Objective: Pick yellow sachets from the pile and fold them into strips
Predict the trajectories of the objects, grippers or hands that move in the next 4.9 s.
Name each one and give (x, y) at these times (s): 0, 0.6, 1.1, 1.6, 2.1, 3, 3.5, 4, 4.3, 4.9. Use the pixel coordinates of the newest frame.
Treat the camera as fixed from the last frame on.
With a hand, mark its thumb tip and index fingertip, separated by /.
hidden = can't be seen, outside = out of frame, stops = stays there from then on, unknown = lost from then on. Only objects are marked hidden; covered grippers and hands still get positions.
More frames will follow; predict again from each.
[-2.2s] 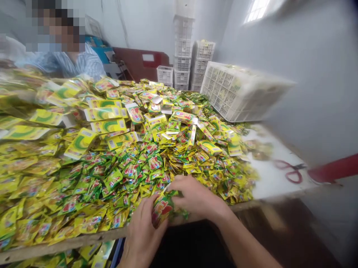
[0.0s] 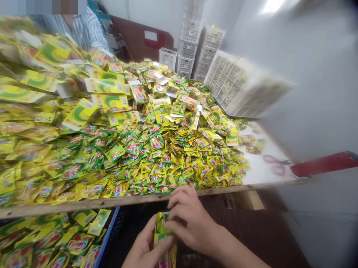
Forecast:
small yellow-green printed carton: (165, 249) (167, 252) (170, 248) (168, 247) (168, 243) (168, 237) (170, 232) (167, 245) (169, 249) (171, 241)
bunch of yellow-green sachets: (163, 221) (165, 221) (171, 219) hidden hidden hidden hidden hidden hidden hidden
left hand: (173, 233)/(173, 220) (165, 230)/(173, 212) (168, 229)/(173, 210) (172, 240)/(176, 215) (166, 225)/(168, 226) unknown
right hand: (168, 224)/(170, 228) (169, 232)/(172, 225) (172, 235)/(173, 223) (172, 248)/(170, 232) (168, 230)/(169, 225) (168, 234)/(171, 228) (168, 242)/(169, 233) (172, 231)/(173, 228) (174, 222)/(176, 228) (179, 218)/(179, 224)

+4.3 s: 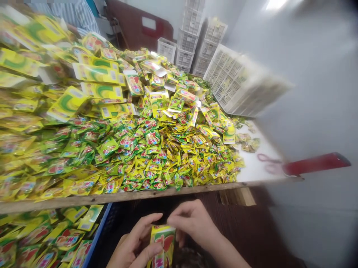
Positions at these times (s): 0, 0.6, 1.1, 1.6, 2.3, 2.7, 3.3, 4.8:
small yellow-green printed carton: (162, 247) (164, 239) (164, 245) (164, 246) (159, 235) (141, 246) (124, 254) (118, 242)
left hand: (158, 243)/(162, 217) (163, 236)/(166, 211) (165, 224)/(167, 221) (163, 229)/(171, 217) (158, 241)/(164, 226) (136, 243)/(146, 227) (139, 261)/(135, 222) (126, 246)/(129, 223)

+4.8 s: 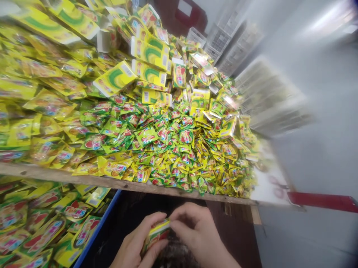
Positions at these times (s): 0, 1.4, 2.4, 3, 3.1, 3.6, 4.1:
small yellow-green printed carton: (157, 235) (160, 243) (170, 237) (163, 243) (161, 243) (163, 245) (167, 248)
left hand: (162, 240)/(165, 218) (174, 249)/(167, 209) (173, 230)/(169, 203) (162, 228)/(158, 220) (156, 230)/(159, 223) (159, 227)/(161, 216) (166, 231)/(171, 222)
right hand: (173, 223)/(170, 223) (184, 210)/(184, 214) (187, 220)/(182, 217) (173, 227)/(175, 221) (172, 226)/(172, 219) (174, 232)/(175, 215) (175, 228)/(175, 227)

